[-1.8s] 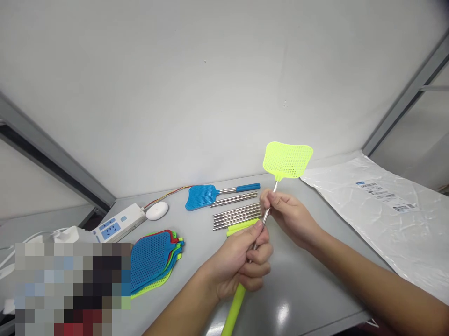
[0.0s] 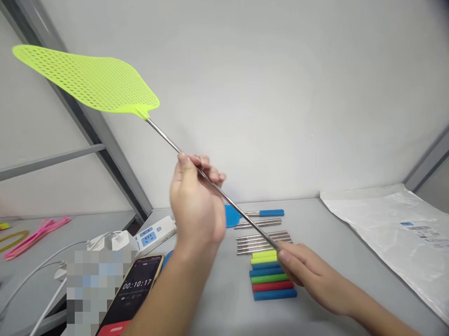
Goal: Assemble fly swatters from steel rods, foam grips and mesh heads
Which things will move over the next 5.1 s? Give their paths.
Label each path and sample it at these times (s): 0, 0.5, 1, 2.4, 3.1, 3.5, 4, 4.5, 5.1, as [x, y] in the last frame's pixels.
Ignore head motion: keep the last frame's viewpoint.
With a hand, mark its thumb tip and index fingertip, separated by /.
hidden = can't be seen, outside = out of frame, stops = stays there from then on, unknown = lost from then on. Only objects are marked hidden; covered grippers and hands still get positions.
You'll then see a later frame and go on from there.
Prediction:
lime green fly swatter: [188, 161] [239, 180] [202, 172] [189, 147] [164, 135] [161, 129] [143, 143] [127, 143] [171, 137]
left hand: [185, 152]/[202, 164] [239, 174]/[253, 184] [181, 151]/[189, 160] [244, 197]/[266, 216] [239, 197]/[261, 217] [228, 189]/[251, 209] [190, 173]/[216, 188] [177, 170]/[201, 182] [229, 190]/[246, 209]
right hand: [277, 250]/[292, 272] [286, 235]/[293, 262] [286, 255]/[294, 278] [290, 244]/[301, 268] [290, 246]/[304, 268] [289, 249]/[303, 270] [297, 257]/[307, 272] [302, 260]/[314, 275] [290, 256]/[301, 274]

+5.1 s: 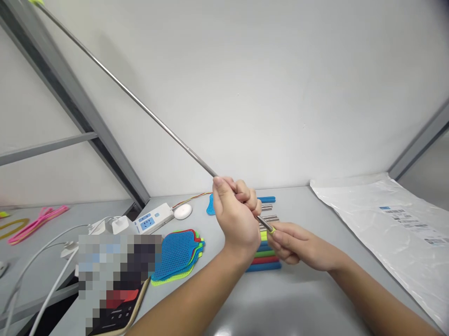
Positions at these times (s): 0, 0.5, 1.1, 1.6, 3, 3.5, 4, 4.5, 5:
lime green fly swatter: [161, 124] [181, 139] [198, 135] [172, 161] [210, 181] [255, 198] [263, 195] [252, 204] [235, 199]
left hand: [218, 174]/[233, 192] [236, 192]/[255, 204] [239, 179]/[257, 183] [185, 158]/[201, 183] [181, 156]/[199, 172] [258, 201]/[275, 210] [232, 176]/[247, 177] [224, 195]/[229, 196] [252, 242]/[251, 225]
right hand: [273, 233]/[283, 248] [274, 229]/[283, 242] [280, 219]/[289, 233] [279, 230]/[290, 240] [277, 228]/[289, 239] [278, 221]/[289, 235] [281, 214]/[292, 230] [270, 214]/[269, 219] [248, 196]/[247, 201]

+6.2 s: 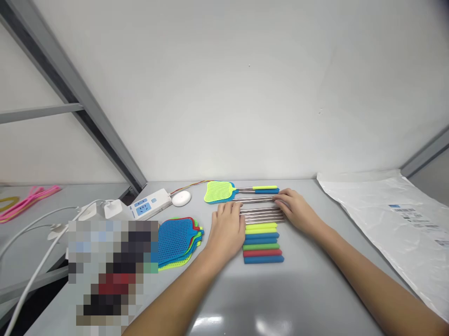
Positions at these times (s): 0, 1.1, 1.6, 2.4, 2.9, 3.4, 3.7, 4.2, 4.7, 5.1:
telescopic steel rod: [254, 199] [253, 201] [257, 205] [257, 204] [261, 203] [267, 202] [283, 185] [308, 178] [322, 198] [329, 222]
blue foam grip: [264, 259] [264, 259] [264, 259] [264, 259] [264, 259] [264, 259] [264, 259] [279, 272] [256, 227] [229, 204]
left hand: [243, 214]/[245, 206] [254, 218]/[249, 206] [254, 224]/[250, 211] [254, 223]/[252, 211] [256, 223]/[253, 210] [259, 225]/[256, 212] [271, 242]/[264, 233] [287, 279]/[281, 267] [264, 232]/[262, 216] [222, 188]/[236, 204]
right hand: [278, 201]/[272, 200] [275, 200]/[271, 203] [277, 202]/[276, 206] [282, 201]/[280, 204] [285, 202]/[284, 205] [284, 201]/[282, 205] [295, 191]/[298, 192] [295, 183]/[299, 198] [293, 191]/[286, 203] [284, 206]/[273, 213]

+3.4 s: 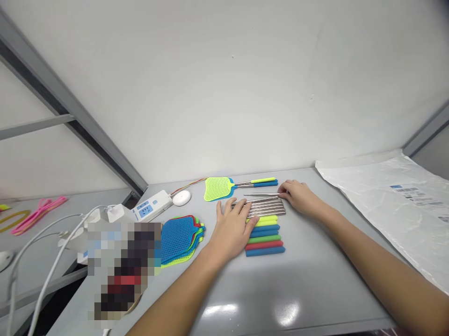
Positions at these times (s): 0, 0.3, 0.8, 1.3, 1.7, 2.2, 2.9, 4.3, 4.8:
telescopic steel rod: [264, 194] [277, 176] [300, 166] [314, 184] [319, 207] [298, 244] [299, 251] [287, 227] [332, 192]
blue foam grip: [266, 251] [266, 251] [278, 260] [253, 218] [226, 197] [239, 203] [243, 208] [245, 214] [298, 207]
left hand: [256, 217]/[254, 205] [268, 232]/[262, 224] [286, 266]/[281, 255] [258, 223]/[256, 208] [215, 184]/[230, 199] [240, 192]/[239, 203] [246, 196]/[246, 218] [243, 201]/[254, 223] [267, 206]/[265, 224]
right hand: [281, 192]/[281, 196] [291, 181]/[294, 182] [289, 173]/[295, 187] [288, 181]/[282, 194] [279, 196]/[269, 204] [265, 225]/[268, 222] [260, 228]/[262, 235] [285, 211]/[266, 223] [356, 155]/[338, 189]

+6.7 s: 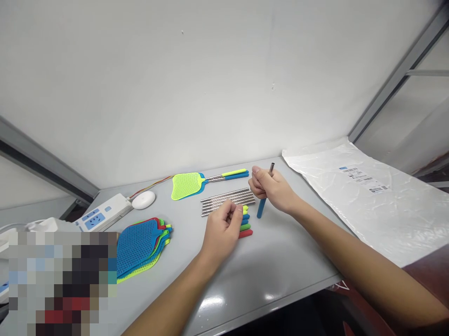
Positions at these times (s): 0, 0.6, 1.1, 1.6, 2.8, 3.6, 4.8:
telescopic steel rod: [267, 189] [278, 182] [276, 186] [272, 189] [274, 189] [279, 186] [278, 187]
blue foam grip: [262, 206] [264, 202] [265, 211] [263, 216] [269, 206] stops
left hand: [244, 207]/[237, 222] [253, 219]/[250, 224] [260, 230]/[252, 243] [261, 232]/[249, 243] [247, 218]/[252, 214] stops
right hand: [253, 167]/[267, 186] [275, 151]/[283, 176] [274, 152]/[285, 171] [267, 154]/[275, 173] [266, 161]/[275, 187] [267, 163]/[281, 184] [267, 167]/[278, 187]

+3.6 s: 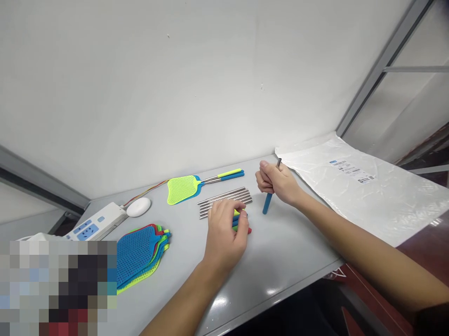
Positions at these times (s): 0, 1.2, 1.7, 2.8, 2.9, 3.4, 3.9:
telescopic steel rod: [273, 183] [273, 185] [283, 182] [257, 189] [257, 189] [255, 192] [208, 215]
blue foam grip: [267, 203] [267, 203] [270, 199] [253, 207] [254, 206] [248, 210] [177, 216]
left hand: [242, 214]/[247, 212] [243, 214]/[248, 212] [248, 217]/[252, 216] [253, 227]/[243, 237] [254, 225]/[244, 236] [247, 223]/[239, 237] [159, 209]/[173, 213]
right hand: [261, 162]/[275, 181] [261, 165]/[272, 185] [283, 153]/[290, 175] [255, 169]/[257, 189] [256, 169]/[258, 190] [252, 175]/[246, 196] [228, 216]/[230, 216]

